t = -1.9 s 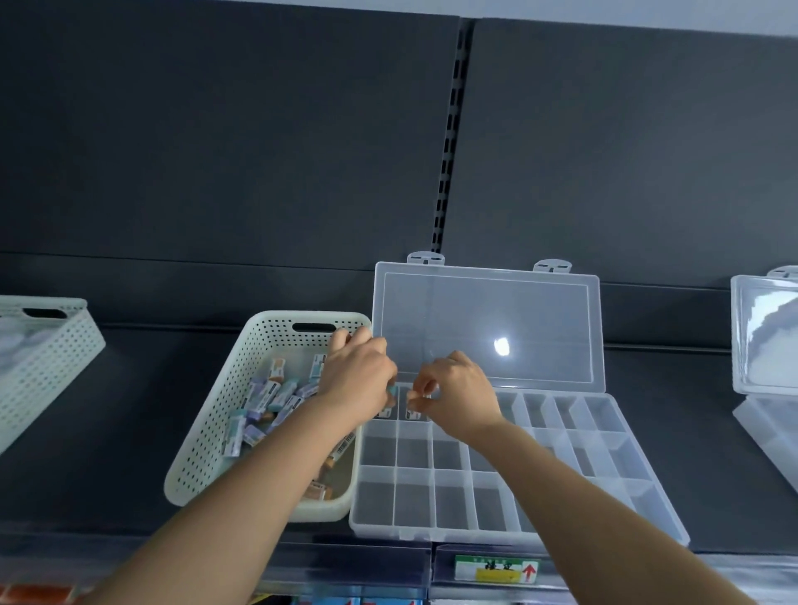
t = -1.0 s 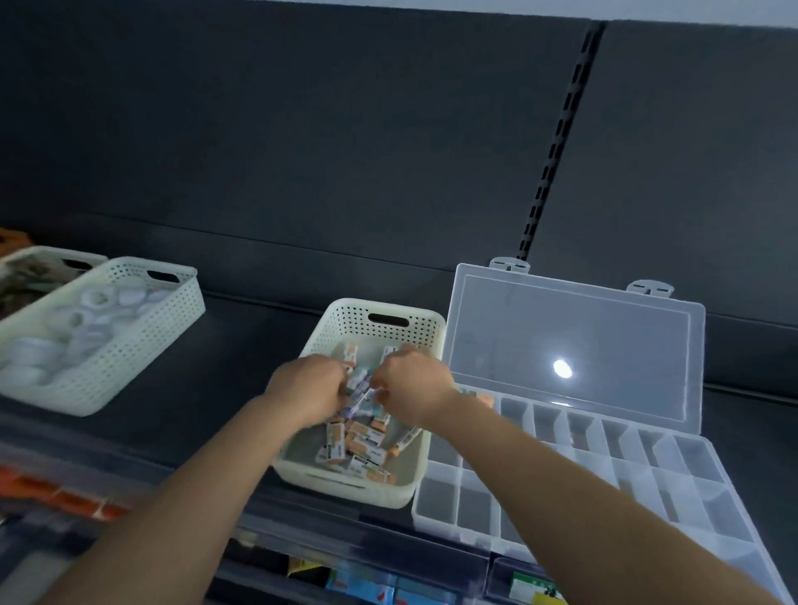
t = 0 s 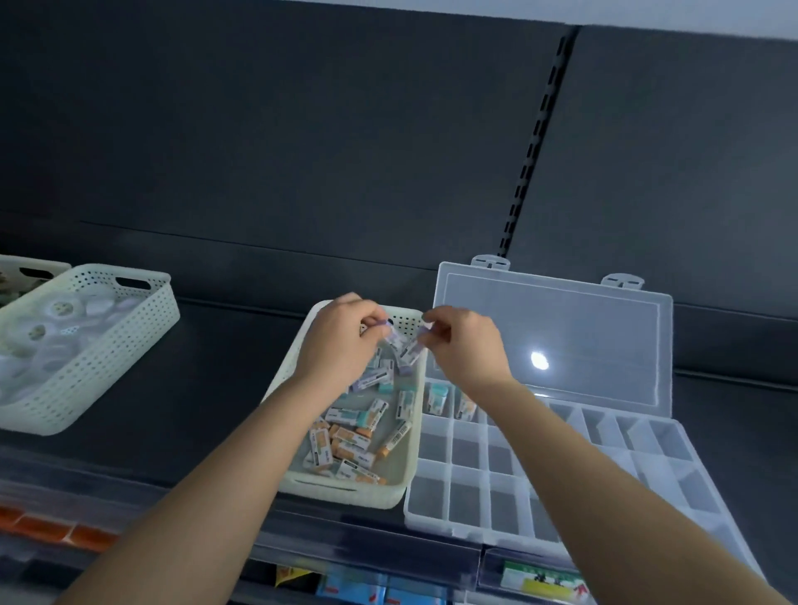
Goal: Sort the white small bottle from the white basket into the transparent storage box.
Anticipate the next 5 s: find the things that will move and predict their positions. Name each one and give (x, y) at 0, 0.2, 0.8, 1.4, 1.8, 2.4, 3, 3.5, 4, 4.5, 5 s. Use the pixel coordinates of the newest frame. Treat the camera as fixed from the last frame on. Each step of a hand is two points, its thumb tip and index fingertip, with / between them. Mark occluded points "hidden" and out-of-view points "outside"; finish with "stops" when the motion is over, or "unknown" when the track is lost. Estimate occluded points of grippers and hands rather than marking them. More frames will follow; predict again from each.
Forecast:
small white bottle with purple cap: (393, 336) (461, 347) (501, 414) stops
small white bottle with purple cap: (413, 348) (486, 354) (535, 421) stops
small white bottle with orange cap: hidden hidden hidden hidden hidden hidden (368, 396) (532, 371) (575, 421) (566, 423) (566, 421)
small white bottle with orange cap: hidden hidden hidden hidden hidden hidden (378, 381) (561, 364) (614, 427) (603, 431) (601, 430)
left hand: (384, 324)/(386, 321) (456, 329)/(458, 325) (500, 389)/(502, 396) (505, 400)/(501, 401) (488, 378)/(486, 385) (341, 459)/(353, 442) (357, 396)/(353, 390) (526, 359)/(536, 353) (579, 394)/(588, 402) (576, 402)/(581, 404) (548, 412)/(537, 409)
right hand: (427, 332)/(421, 323) (498, 346)/(494, 339) (542, 401)/(542, 404) (536, 408)/(539, 413) (519, 398)/(522, 386) (379, 455)/(385, 445) (383, 368)/(383, 372) (567, 343)/(565, 344) (617, 403)/(610, 404) (606, 412)/(597, 411) (593, 407)/(587, 396)

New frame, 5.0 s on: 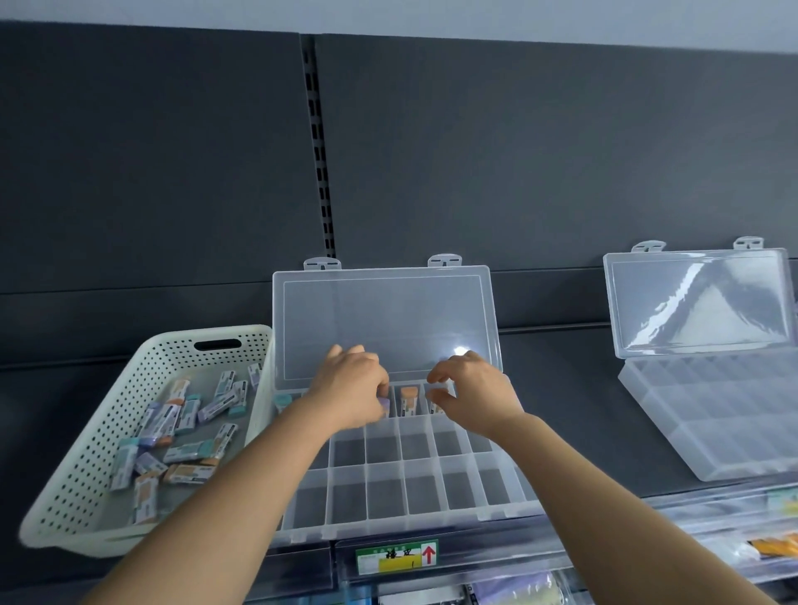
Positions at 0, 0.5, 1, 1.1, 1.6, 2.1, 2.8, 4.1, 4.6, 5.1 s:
small white bottle with orange cap: hidden hidden hidden hidden hidden (112, 506) (312, 350) (477, 397) (458, 399) (458, 399)
small white bottle with orange cap: hidden hidden hidden hidden hidden hidden (350, 342) (501, 396) stops
left hand: (391, 396)/(383, 395) (392, 386)/(383, 386) (337, 366)/(334, 365) (282, 372)/(284, 370) (142, 486)/(154, 477) (130, 482)/(146, 469) (325, 337)/(332, 332) (469, 380)/(472, 381) (402, 363)/(402, 355) (165, 447)/(182, 433)
right hand: (427, 381)/(425, 372) (418, 380)/(418, 371) (355, 368)/(352, 355) (311, 374)/(308, 364) (194, 464)/(195, 458) (177, 470)/(165, 456) (349, 329)/(351, 327) (504, 386)/(498, 382) (447, 371)/(437, 360) (250, 421)/(242, 411)

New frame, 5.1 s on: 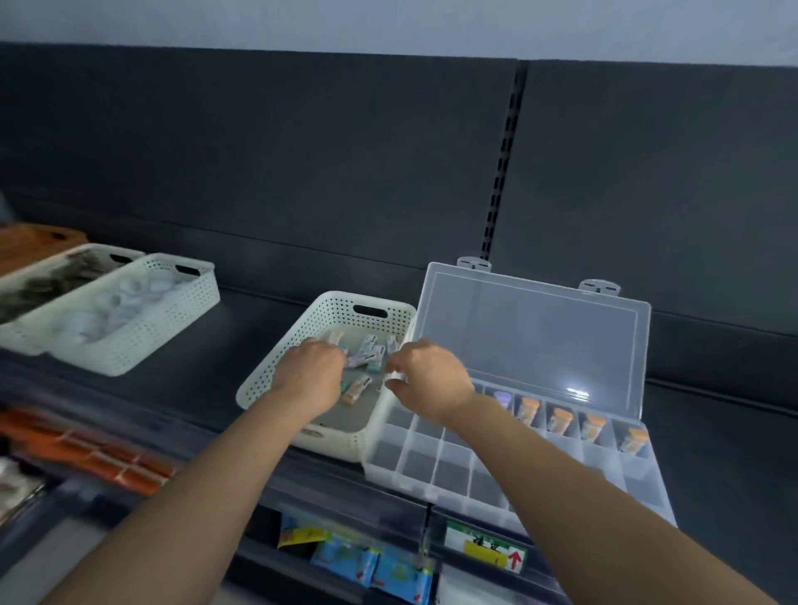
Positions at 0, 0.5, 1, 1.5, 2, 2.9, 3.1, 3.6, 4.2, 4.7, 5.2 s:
small white bottle with teal cap: hidden hidden (353, 333) (416, 380) hidden hidden (398, 412) stops
small white bottle with orange cap: (357, 389) (347, 398) (362, 347) (437, 394) (429, 417) (430, 422) hidden hidden hidden (428, 417) (428, 417)
small white bottle with teal cap: hidden hidden hidden hidden hidden hidden hidden hidden (306, 350) (376, 314) (469, 390)
small white bottle with purple cap: hidden hidden hidden hidden hidden hidden hidden hidden (307, 374) (400, 303) (495, 389)
left hand: (326, 373)/(337, 368) (321, 373)/(331, 372) (354, 340)/(352, 324) (416, 377)/(420, 372) (417, 372)/(418, 364) (401, 394)/(411, 383) (412, 386)/(413, 371) (296, 374)/(304, 368) (301, 354)/(313, 349) (386, 320)/(396, 303) (476, 391)/(485, 381)
right hand: (389, 375)/(383, 366) (343, 400)/(361, 374) (384, 339)/(384, 342) (449, 383)/(446, 383) (439, 395)/(434, 404) (429, 400)/(428, 391) (418, 397)/(418, 383) (324, 386)/(330, 379) (318, 381)/(325, 379) (411, 314)/(404, 298) (502, 390)/(497, 376)

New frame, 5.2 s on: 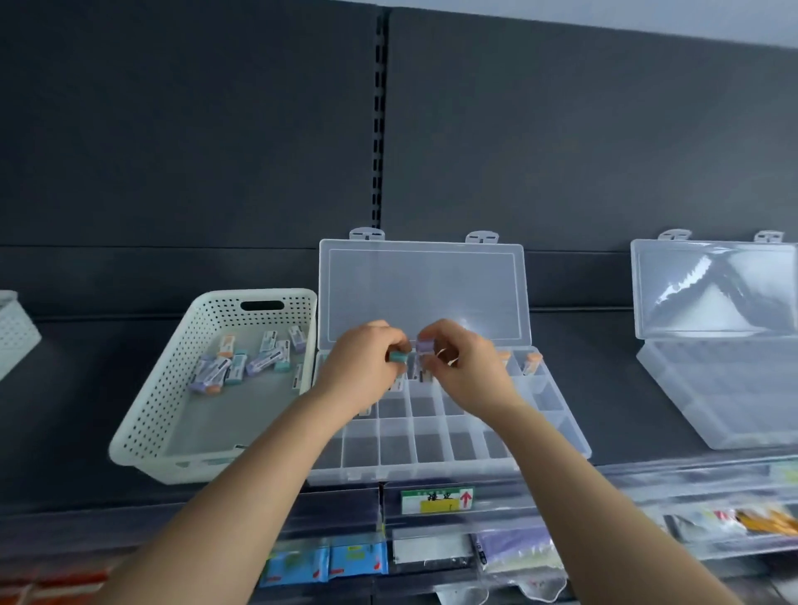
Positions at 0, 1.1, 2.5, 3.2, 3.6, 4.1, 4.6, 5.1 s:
small white bottle with teal cap: (398, 363) (395, 406) hidden hidden (394, 402) stops
small white bottle with purple cap: (424, 355) (423, 399) hidden hidden (422, 401) stops
small white bottle with teal cap: hidden hidden hidden (247, 340) (383, 339) (467, 380) (457, 397) (456, 396)
small white bottle with purple cap: (263, 362) (263, 362) (253, 366) (276, 309) (415, 330) (490, 379) (487, 399) (485, 398)
left hand: (403, 361)/(409, 349) (405, 390)/(403, 377) (218, 433)/(215, 423) (250, 333)/(256, 321) (388, 337)/(387, 326) (461, 369)/(467, 368) (457, 383)/(459, 377) (452, 384)/(456, 373)
right hand: (427, 354)/(420, 342) (416, 392)/(416, 379) (270, 371)/(257, 363) (270, 299)/(277, 301) (412, 325)/(415, 318) (488, 370)/(491, 366) (482, 388)/(481, 384) (481, 398)/(479, 386)

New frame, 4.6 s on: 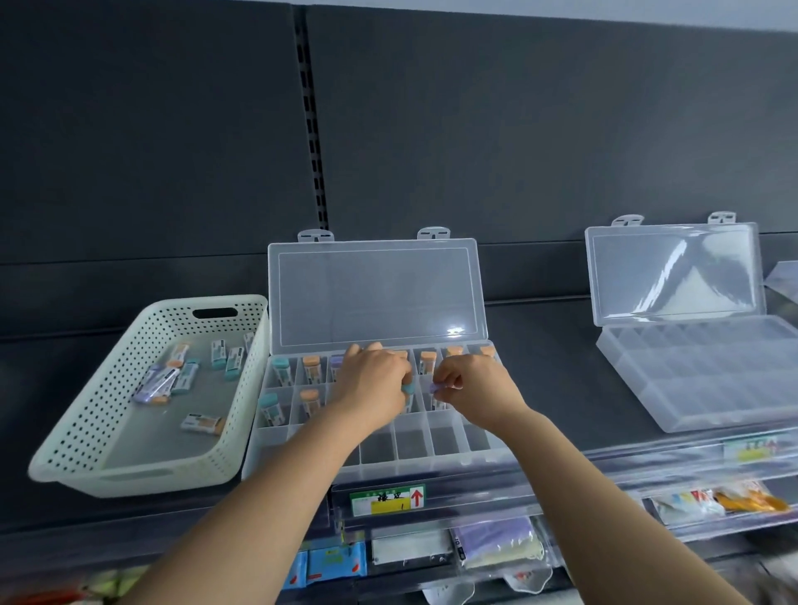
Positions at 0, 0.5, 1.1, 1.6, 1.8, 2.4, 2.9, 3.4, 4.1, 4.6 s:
small white bottle with purple cap: hidden hidden hidden hidden hidden (217, 318) (417, 339) (477, 388) (469, 390) hidden
small white bottle with orange cap: (202, 424) (202, 424) (202, 425) (202, 426) (200, 424) (247, 339) (441, 339) (501, 385) (492, 390) (494, 389)
left hand: (406, 381)/(409, 375) (402, 382)/(407, 371) (218, 371)/(232, 370) (143, 383)/(162, 376) (151, 371)/(170, 359) (217, 316)/(224, 302) (416, 336)/(417, 327) (478, 360)/(480, 362) (476, 374)/(470, 373) (329, 355)/(337, 345)
right hand: (433, 385)/(432, 381) (432, 395)/(430, 382) (276, 369)/(274, 368) (211, 427)/(223, 386) (215, 411)/(214, 386) (258, 329)/(259, 322) (448, 332)/(445, 325) (508, 367)/(498, 369) (485, 377)/(482, 363) (386, 357)/(377, 354)

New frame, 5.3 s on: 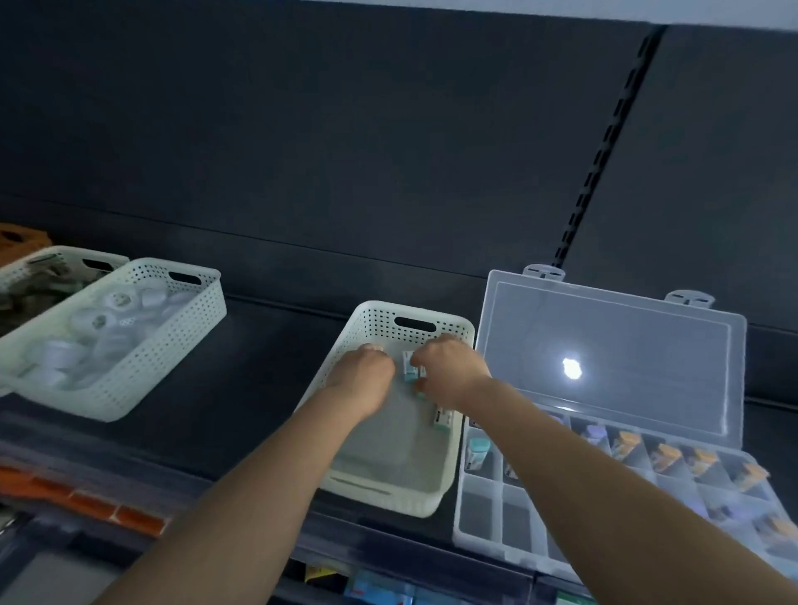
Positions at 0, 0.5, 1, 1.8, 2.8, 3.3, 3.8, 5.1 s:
small white bottle with teal cap: (390, 380) (394, 379) (404, 351) (495, 480) (479, 507) stops
small white bottle with teal cap: (410, 367) (409, 366) (435, 344) (529, 491) (515, 517) stops
small white bottle with orange cap: hidden hidden hidden (380, 407) (380, 407) hidden hidden (546, 445)
small white bottle with teal cap: (428, 380) (428, 380) (428, 380) (428, 380) (428, 380) (428, 380) hidden (592, 450)
left hand: (369, 379)/(380, 373) (392, 391)/(387, 369) (406, 343)/(400, 333) (505, 469)/(504, 454) (490, 490)/(490, 473) (382, 407)/(383, 403) (358, 377)/(365, 363) (550, 441)/(559, 428)
right hand: (419, 376)/(416, 362) (413, 376)/(415, 359) (445, 330)/(436, 321) (532, 480)/(525, 471) (514, 509)/(511, 481) (450, 432)/(442, 416) (427, 383)/(424, 371) (591, 450)/(589, 432)

